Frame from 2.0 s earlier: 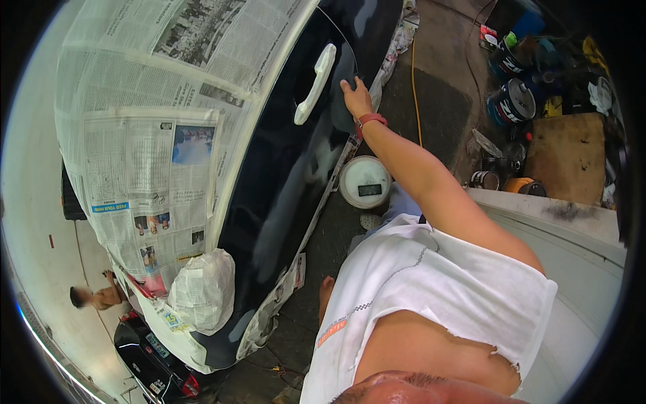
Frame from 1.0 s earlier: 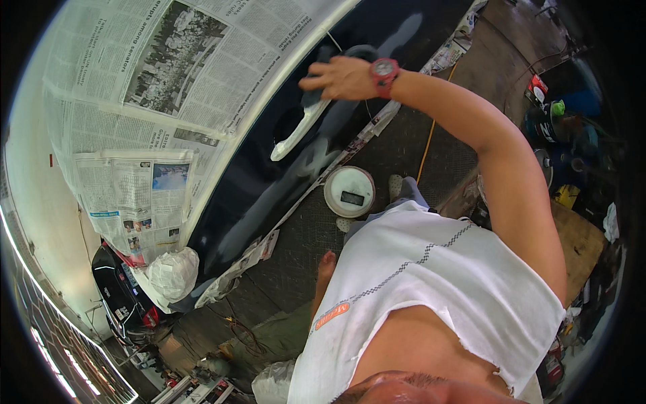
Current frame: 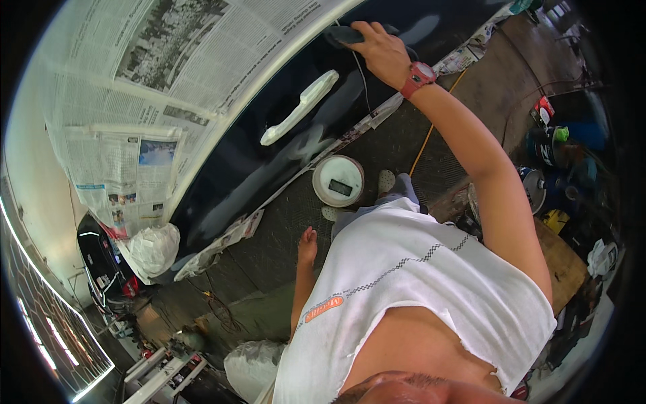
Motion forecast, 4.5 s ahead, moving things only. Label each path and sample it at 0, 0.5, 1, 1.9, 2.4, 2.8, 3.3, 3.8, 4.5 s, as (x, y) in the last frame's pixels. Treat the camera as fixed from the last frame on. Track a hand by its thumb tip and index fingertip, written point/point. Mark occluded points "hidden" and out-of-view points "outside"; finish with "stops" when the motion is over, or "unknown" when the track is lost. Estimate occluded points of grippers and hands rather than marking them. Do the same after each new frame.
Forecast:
dark gray cloth: (361, 36) (353, 98) (313, 129) (230, 173) (215, 202) (204, 225) (198, 244) (235, 215) (278, 176)
left hand: (313, 233)/(310, 230) (326, 262)/(325, 258) (313, 225)/(309, 219) (236, 160)/(227, 168) (196, 198)/(192, 208) (190, 217)/(185, 223) (183, 247)/(191, 248) (223, 230)/(237, 216) (261, 173)/(273, 158)
right hand: (361, 53)/(341, 45) (347, 107)/(356, 82) (309, 142)/(303, 121) (399, 150)/(396, 134) (435, 177)/(436, 164) (404, 182)/(405, 168) (383, 192)/(385, 175) (394, 209)/(398, 192) (422, 241)/(430, 232)

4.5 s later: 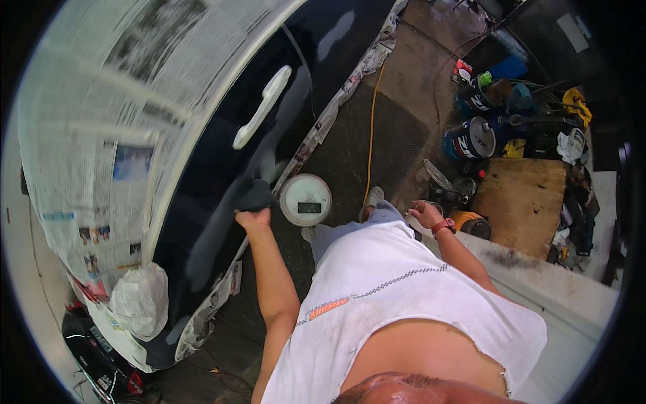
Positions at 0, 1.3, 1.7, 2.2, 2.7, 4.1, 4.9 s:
dark gray cloth: (252, 196) (298, 50) (353, 2) (300, 45) (340, 4) outside (367, 5)
left hand: (235, 197)/(244, 178) (313, 43)/(287, 41) (371, 3)/outside (296, 35)/(275, 41) (346, 3)/outside outside (366, 6)/outside
right hand: (409, 211)/(412, 201) (457, 99)/(456, 92) (465, 98)/(463, 94) (478, 48)/(477, 47) (459, 49)/(456, 46) (460, 44)/(458, 43) (463, 41)/(462, 41)

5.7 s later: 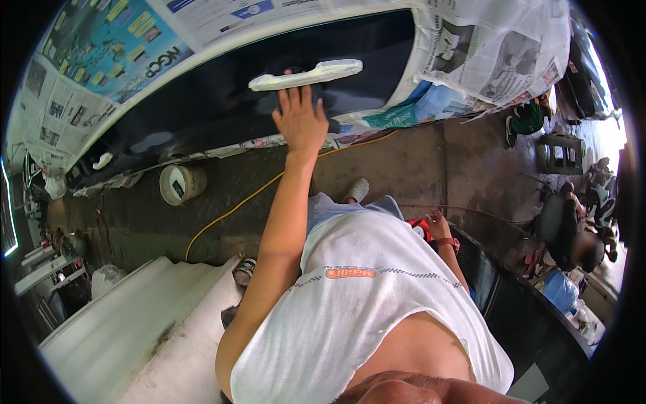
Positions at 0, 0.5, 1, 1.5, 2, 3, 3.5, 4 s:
dark gray cloth: (300, 99) (393, 92) (359, 107) (385, 73) (345, 113) (316, 56) (333, 106) (309, 110)
left hand: (321, 103)/(305, 79) (409, 105)/(393, 73) (376, 119)/(370, 87) (406, 88)/(402, 51) (363, 129)/(355, 99) (269, 59)/(280, 37) (295, 100)/(313, 81) (335, 102)/(308, 83)
right hand: (425, 216)/(431, 210) (422, 243)/(427, 240) (422, 231)/(427, 228) (421, 233)/(425, 230) (423, 224)/(429, 220) (427, 223)/(431, 220) (427, 224)/(432, 220) (430, 215)/(436, 209)

